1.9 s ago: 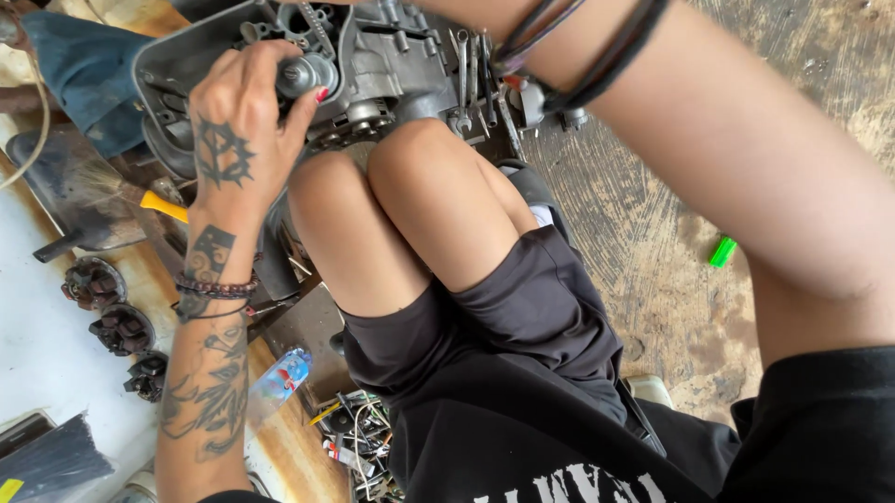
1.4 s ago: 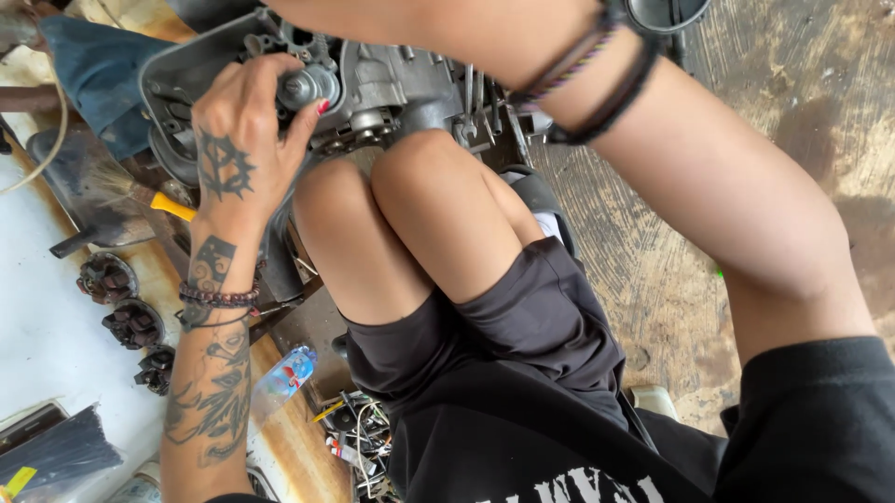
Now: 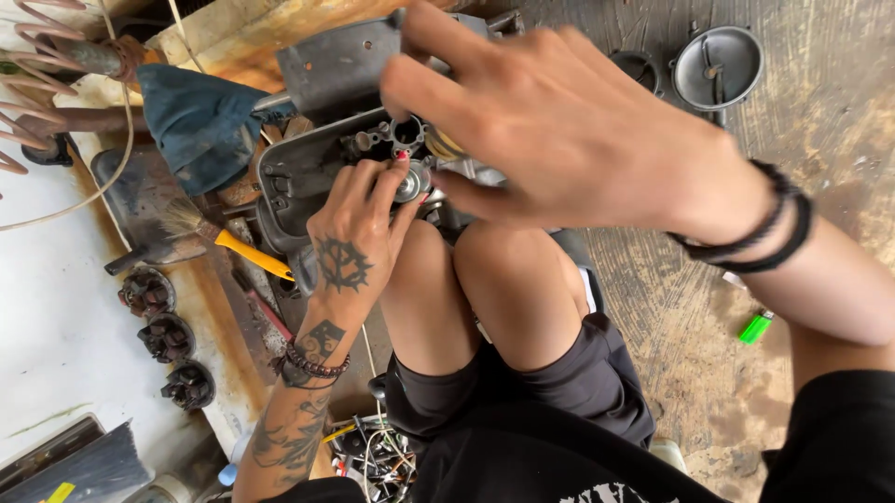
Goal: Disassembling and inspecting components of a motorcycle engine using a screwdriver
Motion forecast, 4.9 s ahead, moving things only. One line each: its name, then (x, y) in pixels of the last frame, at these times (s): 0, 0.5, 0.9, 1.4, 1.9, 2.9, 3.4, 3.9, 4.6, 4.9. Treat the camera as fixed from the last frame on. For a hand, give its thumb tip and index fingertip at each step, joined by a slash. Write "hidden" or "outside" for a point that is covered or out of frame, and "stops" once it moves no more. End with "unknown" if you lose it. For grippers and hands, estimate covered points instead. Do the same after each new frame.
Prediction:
yellow and black handled screwdriver: (443, 144) (473, 160) (482, 156) (529, 161) (494, 157) (412, 156) (463, 145) (436, 182) (495, 163) (453, 148)
left hand: (422, 193)/(404, 169) (427, 194)/(399, 164) (426, 195)/(389, 169) (410, 184)/(371, 190) (395, 174)/(364, 195) (398, 179)/(371, 189) (408, 189)/(372, 188) (405, 185)/(371, 189) (367, 166)/(362, 191) (389, 177)/(370, 189)
right hand: (435, 141)/(427, 103) (479, 165)/(477, 143) (494, 181)/(523, 146) (541, 185)/(555, 129) (511, 170)/(513, 137) (412, 140)/(438, 160) (469, 176)/(482, 117) (492, 220)/(445, 176) (501, 198)/(522, 122) (453, 139)/(493, 130)

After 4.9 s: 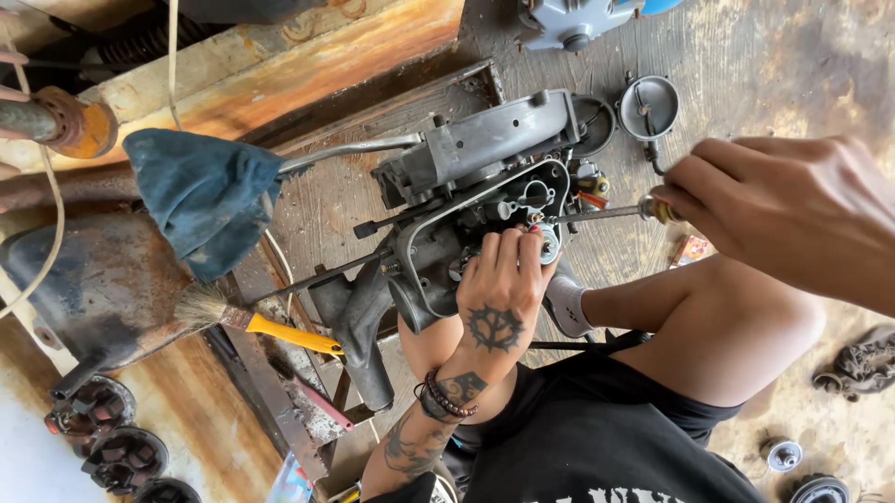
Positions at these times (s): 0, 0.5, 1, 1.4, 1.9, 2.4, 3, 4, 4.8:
yellow and black handled screwdriver: (647, 208) (648, 210) (679, 229) (730, 242) (707, 212) (726, 235) (707, 221) (695, 252) (699, 234)
left hand: (548, 235)/(532, 249) (600, 273)/(557, 229) (593, 207)/(570, 209) (614, 217)/(600, 219) (631, 215)/(626, 209) (624, 219)/(609, 220) (619, 222)/(615, 217) (624, 225)/(607, 224) (637, 226)/(611, 222)
right hand: (658, 202)/(692, 193) (602, 214)/(672, 189) (669, 257)/(650, 206) (705, 257)/(707, 209) (696, 223)/(712, 181) (693, 273)/(712, 204) (686, 250)/(717, 200) (709, 248)/(720, 238) (697, 255)/(718, 207)

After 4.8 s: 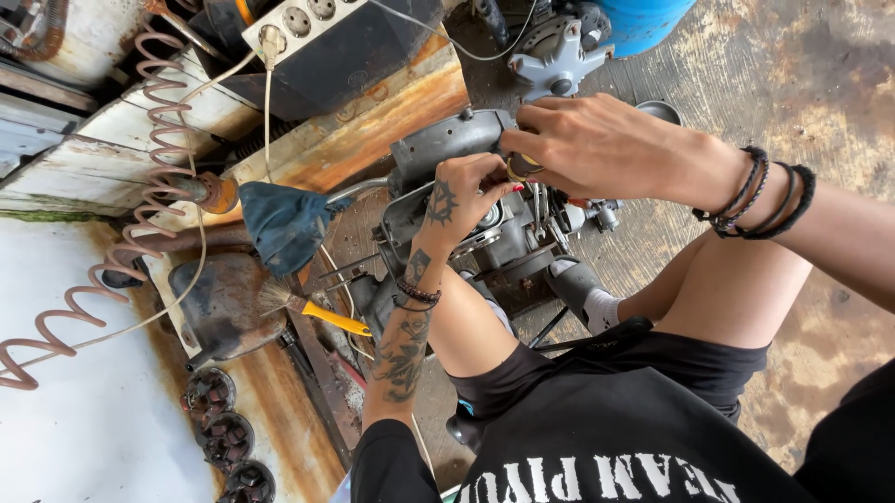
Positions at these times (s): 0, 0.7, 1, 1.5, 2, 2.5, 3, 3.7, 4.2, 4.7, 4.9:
yellow and black handled screwdriver: (520, 165) (522, 165) (526, 168) (516, 179) (515, 190) (530, 187) (508, 179) (516, 185) (526, 181) (526, 177) (528, 169)
left hand: (523, 184)/(503, 183) (525, 183)/(506, 178) (522, 183)/(508, 182) (522, 188)/(508, 171) (497, 222)/(474, 197) (500, 220)/(480, 199) stops
right hand: (527, 181)/(523, 145) (538, 156)/(532, 149) (526, 172)/(529, 153) (529, 190)/(508, 162) (546, 174)/(538, 180) (530, 205)/(540, 172) (530, 186)/(511, 177) (551, 163)/(535, 170) (536, 192)/(529, 164) (535, 190)/(525, 154) (521, 182)/(524, 152)

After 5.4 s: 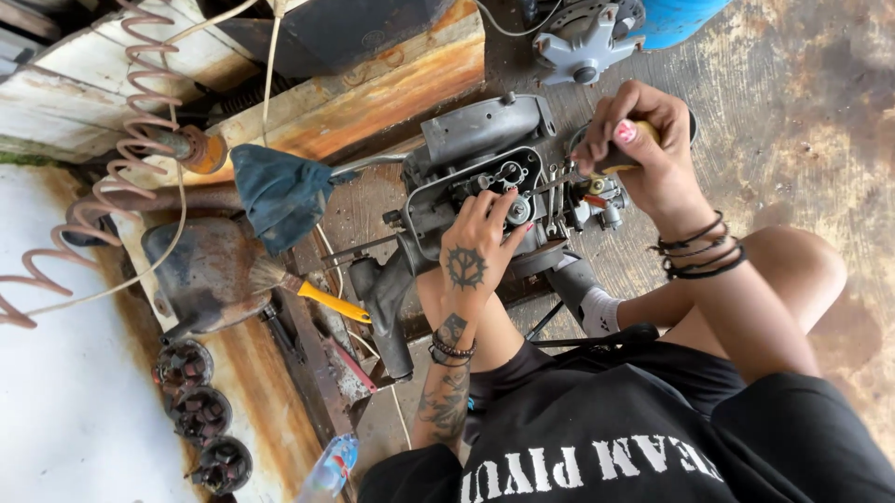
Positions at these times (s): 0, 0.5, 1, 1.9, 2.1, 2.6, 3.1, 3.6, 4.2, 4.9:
yellow and black handled screwdriver: (590, 165) (600, 158) (602, 160) (590, 172) (598, 165) (602, 152) (593, 142) (581, 143) (582, 151) (584, 152)
left hand: (528, 221)/(513, 193) (529, 219)/(514, 195) (552, 200)/(548, 171) (568, 194)/(563, 189) (567, 191)/(565, 183) (563, 188)/(555, 180) (558, 183)/(554, 170) (551, 181)/(549, 172) (554, 184)/(552, 170) (559, 184)/(557, 174)
right hand: (609, 132)/(614, 144) (606, 105)/(603, 144) (638, 111)/(594, 152) (582, 189)/(610, 166) (580, 175)/(601, 167) (582, 167)/(596, 143) (572, 156)/(597, 136) (565, 161)/(579, 140) (564, 170)/(577, 155) (576, 164)/(621, 157)

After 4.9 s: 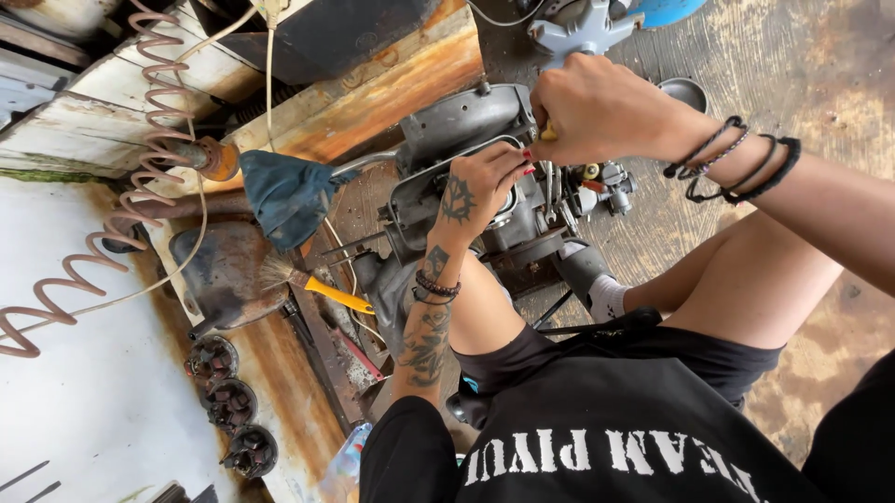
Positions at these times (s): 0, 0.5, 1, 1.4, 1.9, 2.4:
yellow and black handled screwdriver: (545, 133) (555, 128) (551, 133) (556, 127) (534, 156) (557, 161)
left hand: (533, 166)/(529, 157) (532, 166)/(528, 164) (532, 168)/(526, 165) (531, 168)/(536, 152) (528, 169)/(526, 157) (524, 183)/(518, 165)
right hand: (540, 145)/(581, 134) (542, 166)/(539, 121) (531, 146)/(549, 128) (517, 146)/(531, 147) (528, 96)/(554, 152) (563, 185)/(562, 150)

